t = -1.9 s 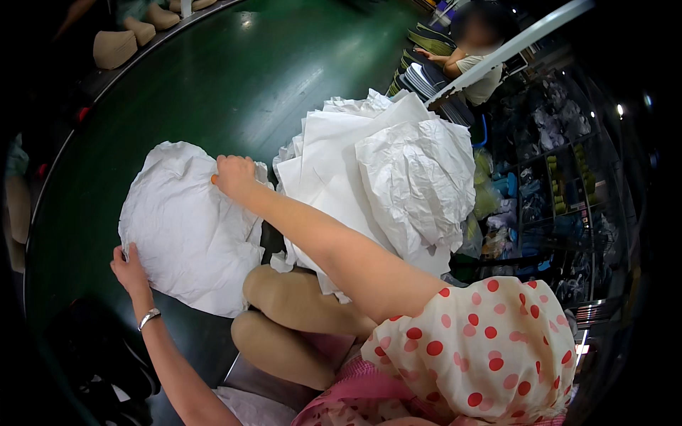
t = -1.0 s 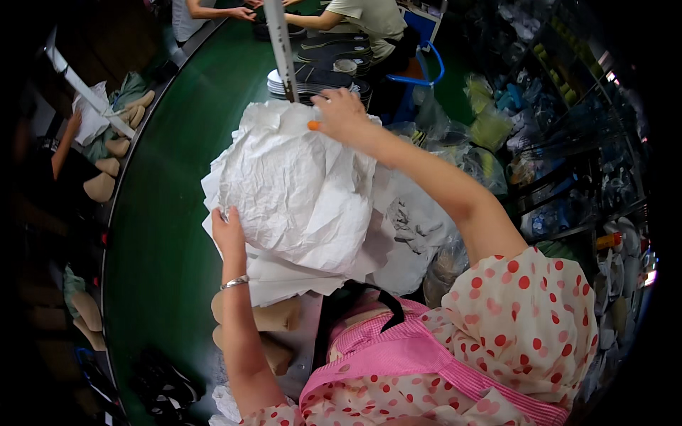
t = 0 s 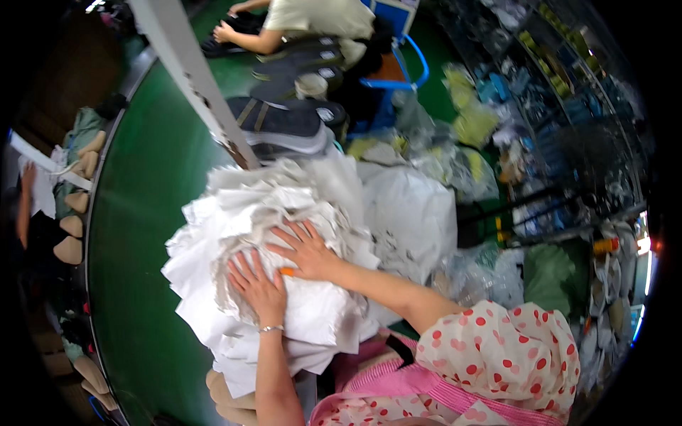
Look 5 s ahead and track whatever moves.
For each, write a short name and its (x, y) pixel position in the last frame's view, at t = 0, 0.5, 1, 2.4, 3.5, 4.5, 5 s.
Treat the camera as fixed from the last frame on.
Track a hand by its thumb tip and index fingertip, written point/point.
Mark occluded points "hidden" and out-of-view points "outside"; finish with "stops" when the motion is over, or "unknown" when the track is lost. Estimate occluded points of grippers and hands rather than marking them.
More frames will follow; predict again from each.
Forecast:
wrinkled white paper sheet: (286, 279) (280, 266) (270, 261) stops
white paper sheet with torn corner: hidden hidden (392, 254) (315, 369) (299, 386) (267, 338) (265, 387)
left hand: (275, 270)/(252, 250) (274, 264)/(253, 245) (267, 266)/(248, 245) (294, 387)/(273, 361) (226, 384)/(236, 371) (209, 405)/(216, 365) (246, 393)/(223, 378)
right hand: (283, 271)/(270, 245) (321, 285)/(318, 269) (389, 266)/(392, 253) (343, 370)/(335, 337) (341, 381)/(330, 358) (366, 270)/(357, 268) (320, 350)/(310, 335)

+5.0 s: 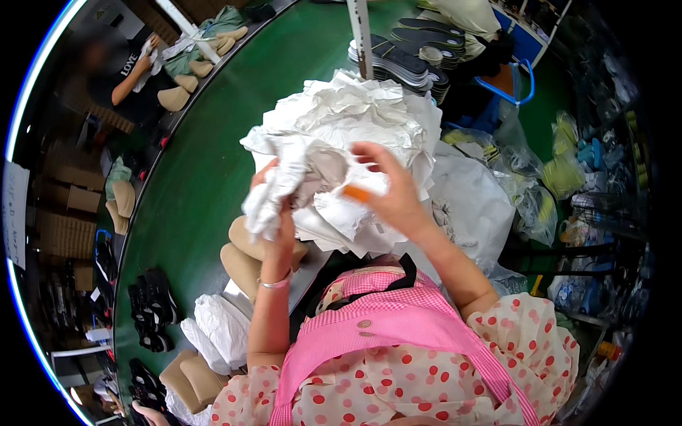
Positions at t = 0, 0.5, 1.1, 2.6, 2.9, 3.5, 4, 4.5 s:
white paper sheet with torn corner: (298, 181) (294, 162) (256, 199) (208, 208) (218, 209) (211, 207) (221, 209) (221, 207)
crumpled white paper sheet: hidden hidden hidden (236, 177) (246, 133) (257, 121) stops
left hand: (279, 184)/(272, 167) (228, 186)/(228, 175) (162, 229)/(171, 220) (236, 197)/(216, 185) (241, 205)/(216, 194) (242, 203)/(220, 192) (236, 215)/(216, 203) (217, 188)/(204, 176)
right hand: (357, 168)/(359, 150) (424, 135)/(420, 130) (368, 89)/(363, 85) (241, 168)/(238, 169) (254, 99)/(256, 98) (220, 203)/(209, 197) (241, 138)/(239, 133) (234, 201)/(225, 189)

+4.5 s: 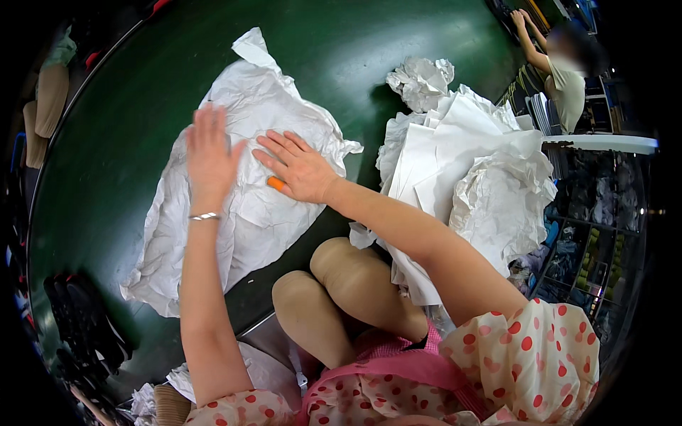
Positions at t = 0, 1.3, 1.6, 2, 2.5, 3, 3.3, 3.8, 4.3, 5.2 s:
white paper sheet with torn corner: (243, 186) (204, 205) (210, 208) (214, 210) (207, 223) (162, 253) (217, 214) (274, 180) (275, 180) (253, 188)
left hand: (238, 139)/(222, 107) (250, 185)/(234, 157) unknown
right hand: (272, 180)/(261, 152) (307, 94)/(314, 85) (323, 141)/(325, 139) (349, 114)/(354, 119) (259, 169)/(241, 147) (248, 175)/(227, 157) (229, 196)/(212, 171) (286, 160)/(274, 130) (277, 167)/(269, 135) (268, 173)/(258, 143)

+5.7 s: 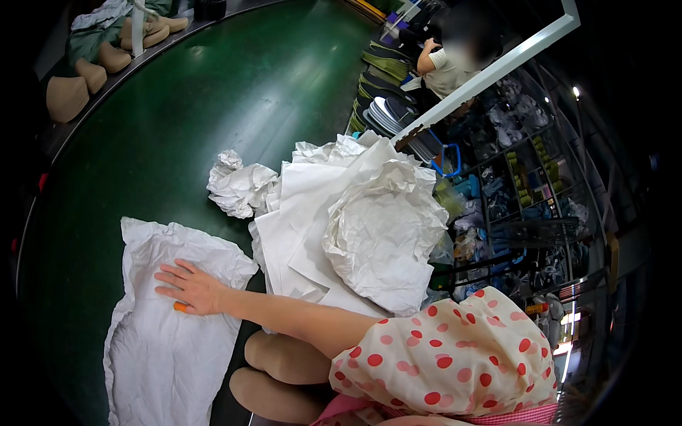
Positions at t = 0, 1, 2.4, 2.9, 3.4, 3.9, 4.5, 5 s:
white paper sheet with torn corner: (174, 325) (171, 346) (586, 265) stops
crumpled white paper sheet: (241, 185) (241, 185) (393, 250) (421, 252) (427, 255) (426, 273) (408, 256) (405, 283)
left hand: (147, 421)/outside (146, 400)/(124, 394) (445, 227)/(425, 207) (477, 249)/(477, 225) (502, 260)/(488, 236) (468, 273)/(475, 236) (449, 284)/(424, 259) (445, 289)/(437, 276)

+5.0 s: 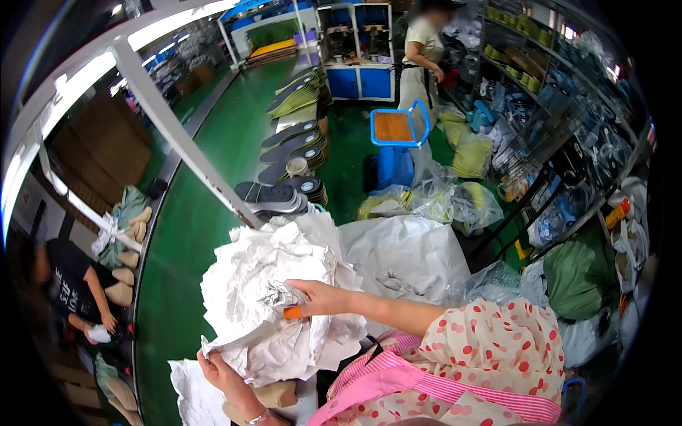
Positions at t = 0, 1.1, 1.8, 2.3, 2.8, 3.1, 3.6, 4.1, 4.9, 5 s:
crumpled white paper sheet: (272, 335) outside outside (219, 425) (209, 423) (216, 424) outside outside (205, 419) outside
left hand: (212, 348)/(210, 339) outside outside (219, 420)/(199, 420) (223, 425)/outside (224, 425)/outside outside outside outside outside
right hand: (289, 311)/(278, 291) (181, 385)/(186, 388) (208, 390)/(217, 384) (202, 373)/(205, 375) (188, 393)/(183, 393) (211, 399)/(198, 395) (204, 397)/(193, 398) (200, 389)/(190, 389) (194, 376)/(185, 377) (197, 380)/(189, 382)

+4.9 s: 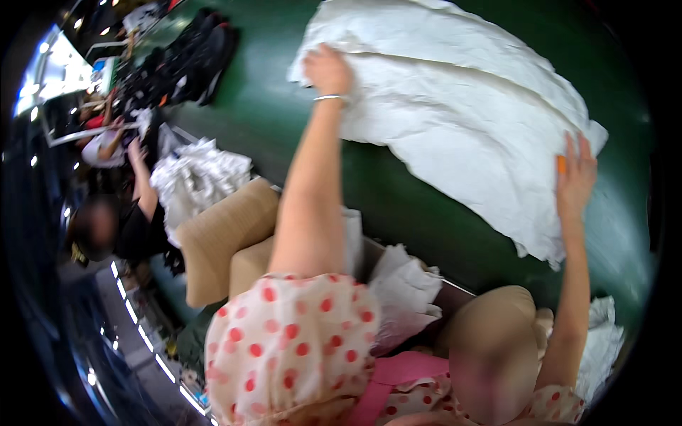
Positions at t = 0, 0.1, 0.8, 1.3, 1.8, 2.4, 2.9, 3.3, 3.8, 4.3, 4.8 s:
crumpled white paper sheet: (453, 112) (426, 122) (461, 168) (457, 163) (440, 164) (490, 200) (484, 185) (450, 180) (454, 177) (490, 178) (549, 222)
left hand: (326, 53)/(318, 53) (302, 65)/(294, 62) (346, 119)/(339, 104) (346, 115)/(332, 104) (304, 131)/(295, 126) (410, 113)/(410, 98) (399, 85)/(421, 45) (390, 145)/(401, 106) (308, 109)/(296, 102) (366, 77)/(353, 58) (606, 231)/(579, 172)
right hand: (557, 155)/(561, 131) (546, 150)/(546, 126) (587, 194)/(592, 173) (581, 191)/(593, 175) (564, 183)/(583, 178) (600, 204)/(606, 198) (573, 158)/(594, 144) (520, 186)/(526, 158) (550, 186)/(569, 165) (574, 195)/(579, 195) (594, 225)/(601, 211)

